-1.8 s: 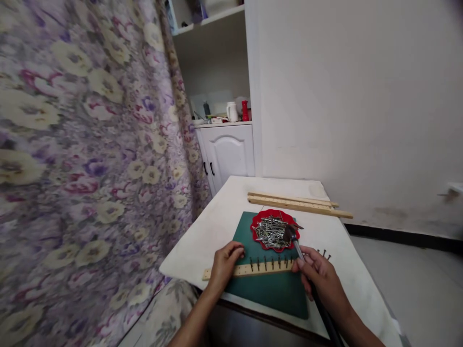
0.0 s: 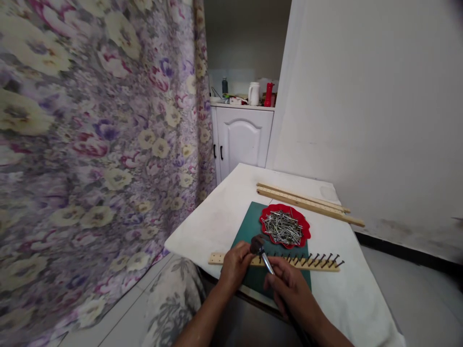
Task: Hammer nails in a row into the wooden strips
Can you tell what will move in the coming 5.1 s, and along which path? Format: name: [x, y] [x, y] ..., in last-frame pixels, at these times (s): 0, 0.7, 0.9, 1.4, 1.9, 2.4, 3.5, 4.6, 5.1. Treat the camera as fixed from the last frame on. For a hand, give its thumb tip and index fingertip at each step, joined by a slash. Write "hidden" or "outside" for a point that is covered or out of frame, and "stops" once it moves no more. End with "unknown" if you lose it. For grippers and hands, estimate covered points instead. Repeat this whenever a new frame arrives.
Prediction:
claw hammer: [273, 275] [291, 274] [326, 263] [334, 263] [332, 262] [332, 261] [327, 264] [314, 275] [305, 279]
steel nail: hidden hidden hidden hidden hidden hidden [293, 254] [251, 260] [251, 258]
left hand: [254, 253]/[255, 261] [253, 253]/[256, 253] [250, 242]/[252, 242] [283, 231]/[286, 236] [284, 231]/[285, 235] [285, 229]/[287, 234] [296, 257]/[293, 258] [252, 259]/[250, 263] [252, 259]/[252, 263]
right hand: [268, 274]/[263, 264] [287, 273]/[281, 262] [317, 256]/[310, 246] [330, 251]/[323, 244] [327, 251]/[319, 244] [328, 252]/[321, 245] [317, 252]/[314, 243] [306, 267]/[302, 254] [297, 273]/[292, 259]

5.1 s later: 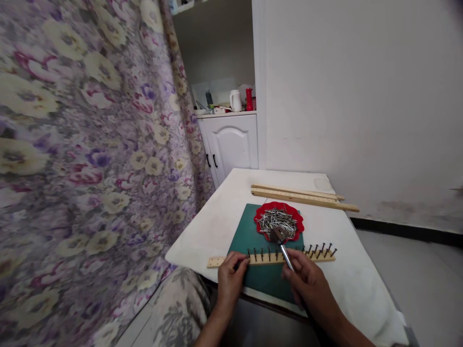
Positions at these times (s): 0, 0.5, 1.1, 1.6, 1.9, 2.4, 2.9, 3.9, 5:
claw hammer: [293, 270] [278, 281] [269, 282] [273, 281] [307, 258] [310, 255] [306, 254] [307, 252] [288, 272]
steel nail: hidden hidden hidden hidden hidden hidden hidden [285, 240] [239, 256]
left hand: [248, 259]/[248, 263] [248, 259]/[250, 263] [248, 260]/[250, 264] [247, 259]/[250, 261] [241, 245]/[244, 245] [268, 230]/[272, 231] [272, 230]/[271, 234] [284, 235]/[278, 235] [237, 256]/[238, 258]
right hand: [284, 266]/[282, 253] [270, 280]/[265, 267] [261, 284]/[256, 271] [264, 284]/[260, 272] [299, 253]/[297, 243] [301, 249]/[298, 241] [298, 248]/[295, 242] [298, 242]/[296, 234] [278, 268]/[278, 254]

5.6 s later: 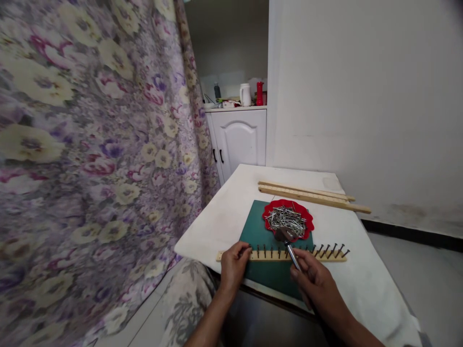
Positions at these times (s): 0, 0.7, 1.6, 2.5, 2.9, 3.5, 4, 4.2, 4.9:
claw hammer: [300, 270] [271, 264] [272, 265] [338, 231] [339, 229] [334, 226] [331, 229] [332, 230] [336, 225]
left hand: [250, 248]/[251, 251] [252, 251]/[254, 251] [251, 250]/[253, 252] [294, 213]/[298, 217] [282, 216]/[288, 221] [287, 204]/[287, 205] [281, 204]/[283, 205] [281, 207]/[285, 209] [296, 204]/[295, 207]
right hand: [291, 266]/[288, 254] [265, 260]/[261, 254] [266, 262]/[262, 257] [333, 217]/[327, 212] [334, 216]/[329, 214] [330, 213]/[325, 210] [327, 216]/[321, 213] [327, 217]/[323, 214] [332, 215]/[327, 212]

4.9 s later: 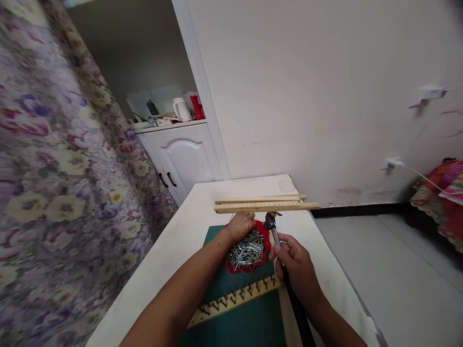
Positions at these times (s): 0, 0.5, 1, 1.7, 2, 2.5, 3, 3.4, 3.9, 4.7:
claw hammer: [281, 255] [269, 281] [248, 315] outside outside outside outside outside outside [298, 273]
steel nail: hidden [201, 250] [198, 325] [197, 325] [199, 329] [199, 331] [198, 328] hidden hidden [211, 319]
left hand: [252, 226]/[252, 230] [200, 251]/[202, 250] [194, 331]/[199, 332] [195, 329]/[199, 336] [196, 330]/[201, 337] [195, 333]/[201, 339] [195, 331]/[200, 328] [194, 331]/[199, 317] [199, 339]/[205, 331] [221, 252]/[228, 250]
right hand: [275, 244]/[272, 240] [260, 265]/[259, 258] [236, 302]/[235, 286] [212, 346]/[213, 327] outside outside outside/[202, 344] outside outside [289, 261]/[287, 249]

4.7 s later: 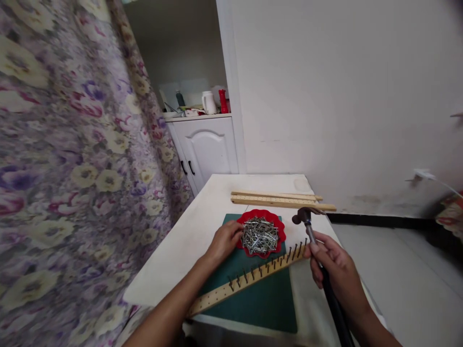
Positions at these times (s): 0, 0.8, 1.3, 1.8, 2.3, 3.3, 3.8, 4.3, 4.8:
claw hammer: [318, 255] [300, 265] [289, 281] [288, 282] [271, 293] [238, 319] [253, 305] [301, 269] [302, 258]
steel nail: hidden [228, 225] [217, 297] [221, 290] [224, 284] [223, 293] [223, 292] [224, 286] [224, 286]
left hand: [241, 232]/[247, 232] [227, 229]/[229, 228] [211, 297]/[216, 299] [217, 292]/[222, 294] [223, 288]/[226, 280] [220, 295]/[222, 302] [219, 294]/[224, 290] [244, 237]/[249, 236] unknown
right hand: [312, 244]/[308, 235] [293, 253]/[288, 241] [280, 270]/[278, 258] [279, 272]/[276, 258] [263, 288]/[259, 276] [231, 321]/[228, 307] [245, 303]/[243, 290] [295, 255]/[291, 249] [297, 249]/[291, 243]

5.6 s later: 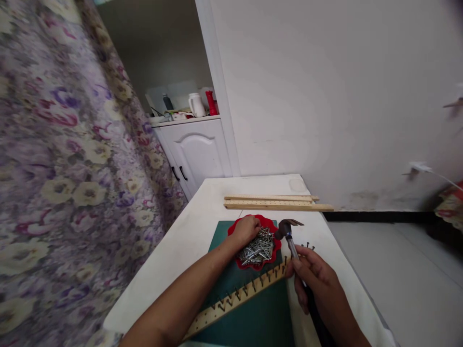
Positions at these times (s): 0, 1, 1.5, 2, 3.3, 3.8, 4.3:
claw hammer: [299, 267] [301, 271] [302, 272] [300, 271] [283, 309] [278, 315] outside
right hand: [293, 258]/[288, 248] [294, 258]/[291, 251] [292, 258]/[289, 250] [292, 259]/[288, 253] [272, 298]/[268, 277] [266, 307]/[263, 283] outside

